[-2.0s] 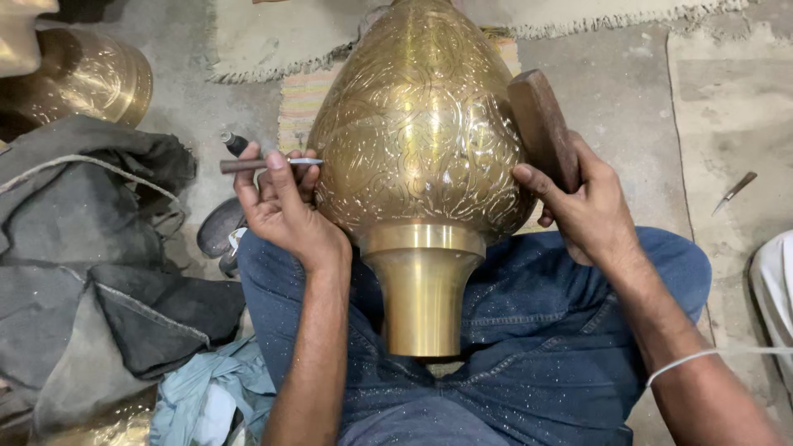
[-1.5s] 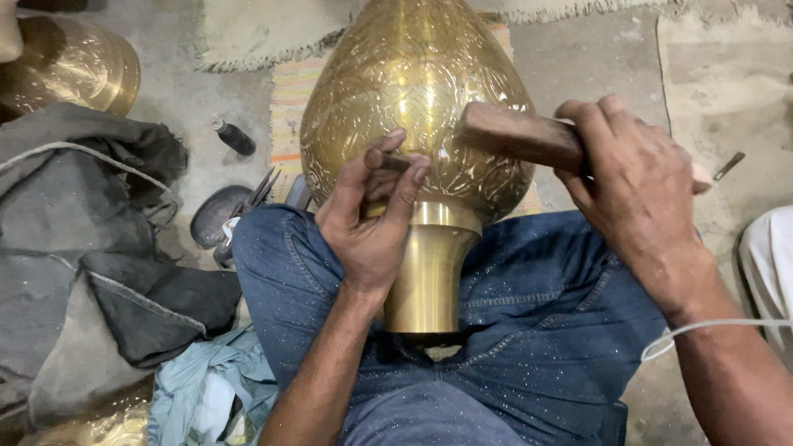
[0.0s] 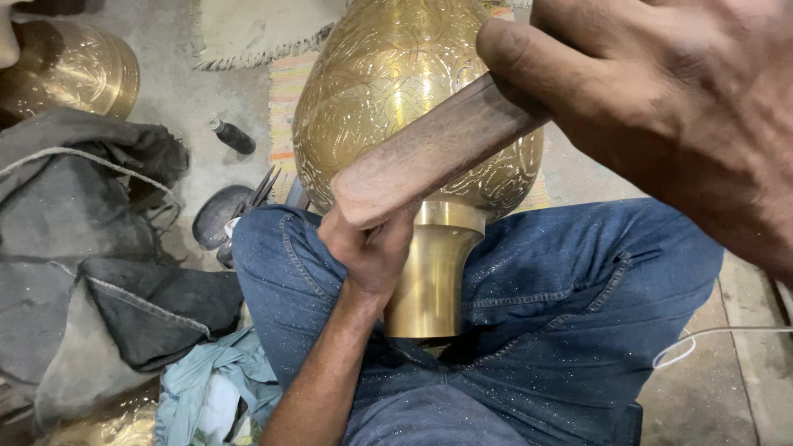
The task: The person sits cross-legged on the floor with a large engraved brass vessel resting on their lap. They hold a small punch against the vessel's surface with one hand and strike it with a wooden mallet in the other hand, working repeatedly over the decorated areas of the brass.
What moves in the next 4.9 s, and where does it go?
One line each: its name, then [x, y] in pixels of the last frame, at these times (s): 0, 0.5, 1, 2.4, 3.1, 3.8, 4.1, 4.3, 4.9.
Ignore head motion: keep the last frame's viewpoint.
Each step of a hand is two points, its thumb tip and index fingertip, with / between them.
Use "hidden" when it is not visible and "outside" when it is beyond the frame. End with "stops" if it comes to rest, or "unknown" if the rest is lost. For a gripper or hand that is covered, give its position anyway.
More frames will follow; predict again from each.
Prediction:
wooden mallet: [477, 126] [470, 116] [476, 106] [483, 118] [503, 91] [535, 95] [592, 73] [554, 97] [598, 100]
left hand: [419, 190]/[391, 174] [417, 188]/[398, 173] [426, 183]/[399, 159] [423, 184]/[401, 169] [421, 179]/[409, 159] [426, 181]/[409, 157] [427, 183]/[411, 157] [425, 185]/[410, 152] [421, 192]/[407, 169]
right hand: [507, 73]/[513, 42] [517, 66]/[533, 46] [533, 48]/[537, 41] [524, 63]/[528, 44] [533, 30]/[531, 33] [581, 42]/[596, 52] [588, 61]/[587, 54] [603, 53]/[609, 56] [578, 78]/[575, 74]

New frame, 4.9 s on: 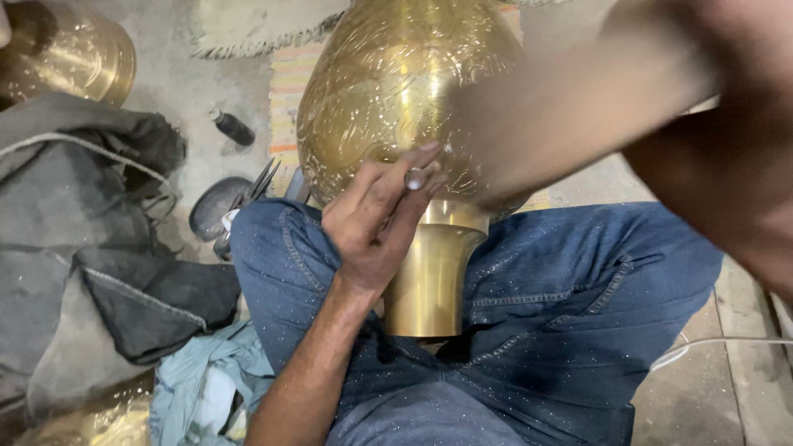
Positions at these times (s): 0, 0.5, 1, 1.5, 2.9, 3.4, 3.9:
small steel punch: [418, 177] [371, 161] [473, 144] [403, 92] [453, 118] [453, 119] [456, 124]
wooden mallet: [607, 102] [565, 97] [574, 123] [594, 103] [590, 50] [632, 9] [586, 60]
left hand: [424, 189]/[411, 166] [384, 156]/[378, 138] [460, 169]/[471, 130] [419, 118]/[411, 82] [453, 155]/[452, 117] [451, 154]/[452, 105] [453, 154]/[456, 118]
right hand: [588, 79]/[586, 75] [601, 84]/[619, 72] [573, 133]/[587, 103] [593, 121]/[617, 81] [609, 63]/[628, 24] [599, 49]/outside [601, 68]/[624, 22]

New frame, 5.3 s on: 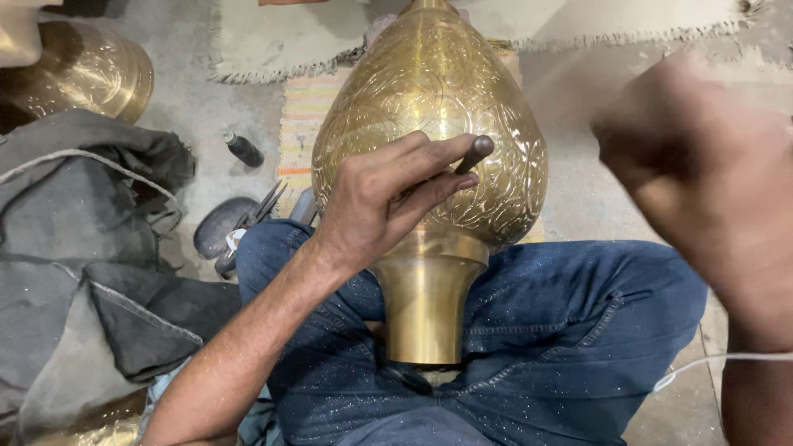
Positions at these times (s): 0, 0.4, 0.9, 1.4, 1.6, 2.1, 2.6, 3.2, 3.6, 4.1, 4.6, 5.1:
small steel punch: [471, 159] [475, 161] [402, 150] [407, 160] [403, 159] [410, 165] [408, 162] [406, 158] [406, 159] [407, 161] [412, 170] [410, 170]
wooden mallet: [607, 93] [647, 115] [562, 146] [476, 68] [439, 39] [451, 79] [443, 69] [439, 61] [448, 13] [440, 53] [457, 96] [449, 89]
left hand: [461, 190]/[471, 149] [462, 193]/[475, 152] [422, 164]/[402, 131] [428, 173]/[405, 150] [427, 175]/[405, 150] [428, 176]/[408, 153] [428, 176]/[405, 150] [428, 175]/[411, 150] [428, 176]/[409, 152] [428, 179]/[410, 154] [426, 184]/[405, 159] [429, 181]/[412, 159]
right hand: [606, 132]/[646, 86] [609, 141]/[636, 120] [576, 163]/[594, 135] [521, 56]/[538, 15] [471, 35]/outside [475, 43]/[484, 10] [488, 38]/[482, 7] [492, 49]/[492, 8] [499, 41]/[494, 6] [485, 43]/[488, 10] [485, 63]/[506, 29] [507, 49]/[504, 18]

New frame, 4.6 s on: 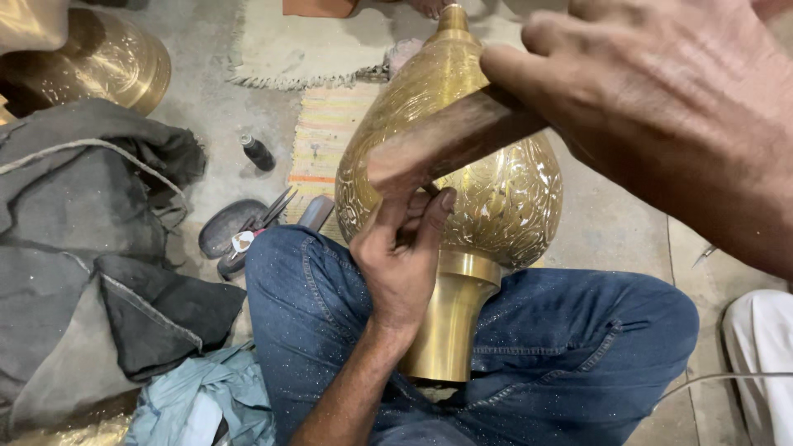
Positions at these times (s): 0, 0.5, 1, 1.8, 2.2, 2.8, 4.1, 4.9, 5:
small steel punch: [430, 188] [428, 188] [426, 187] [425, 188] [422, 188] [424, 193] [454, 158] stops
wooden mallet: [483, 124] [477, 117] [468, 109] [456, 83] [451, 107] [458, 85] [584, 47] [549, 41] [533, 103]
left hand: [443, 203]/[424, 177] [446, 201]/[431, 178] [445, 202]/[428, 178] [442, 203]/[425, 172] [438, 205]/[419, 171] [440, 206]/[424, 176] [462, 185]/[450, 154] [466, 189]/[456, 161] [466, 189]/[458, 162]
right hand: [514, 97]/[535, 68] [536, 86]/[537, 58] [510, 80]/[515, 52] [523, 115]/[548, 77] [517, 103]/[530, 71] [512, 86]/[510, 55] [594, 77]/[618, 55] [564, 99]/[573, 60] [574, 108]/[584, 74]

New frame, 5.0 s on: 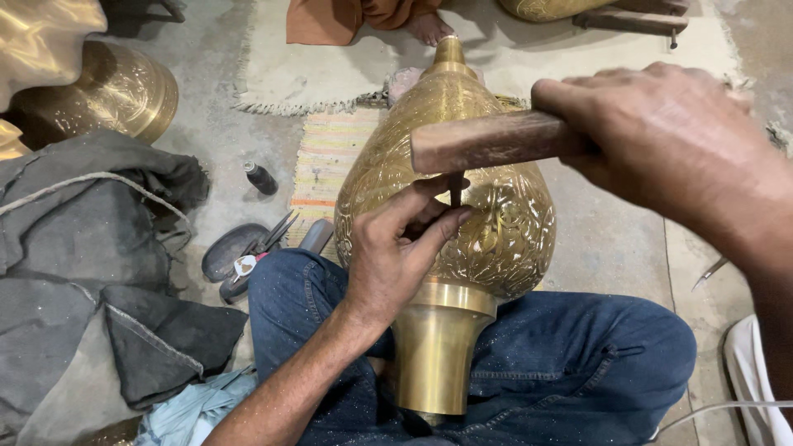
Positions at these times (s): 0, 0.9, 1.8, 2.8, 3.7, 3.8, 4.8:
small steel punch: [455, 191] [458, 192] [461, 191] [468, 196] [468, 201] [472, 192] [475, 193]
wooden mallet: [527, 136] [524, 141] [565, 95] [568, 150] [557, 171] [628, 114] [682, 125]
left hand: [462, 219]/[454, 193] [465, 221]/[456, 198] [463, 222]/[463, 185] [464, 226]/[468, 189] [469, 226]/[472, 196] [467, 222]/[473, 181] [464, 224]/[474, 184]
right hand: [567, 142]/[575, 111] [556, 150]/[568, 121] [560, 138]/[575, 102] [583, 169]/[597, 140] [585, 187]/[602, 156] [601, 137]/[619, 122] [615, 159]/[632, 142]

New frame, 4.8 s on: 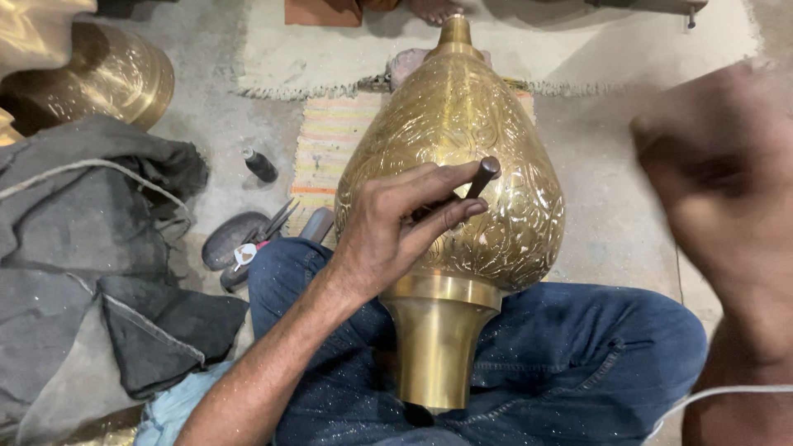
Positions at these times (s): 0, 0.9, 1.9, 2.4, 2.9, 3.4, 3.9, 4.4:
wooden mallet: [700, 111] [735, 126] [581, 172] [584, 174] [657, 142] [583, 189] [562, 180] [576, 153]
left hand: [468, 214]/[479, 173] [464, 220]/[474, 176] [462, 217]/[473, 179] [462, 219]/[476, 184] [465, 222]/[487, 181] [464, 225]/[485, 188] [462, 216]/[465, 176] [458, 212]/[466, 176]
right hand: [627, 147]/[645, 129] [636, 130]/[658, 121] [607, 187]/[623, 172] [603, 190]/[626, 169] [604, 193]/[628, 164] [604, 197]/[625, 171] [582, 204]/[597, 183] [594, 148]/[622, 146]

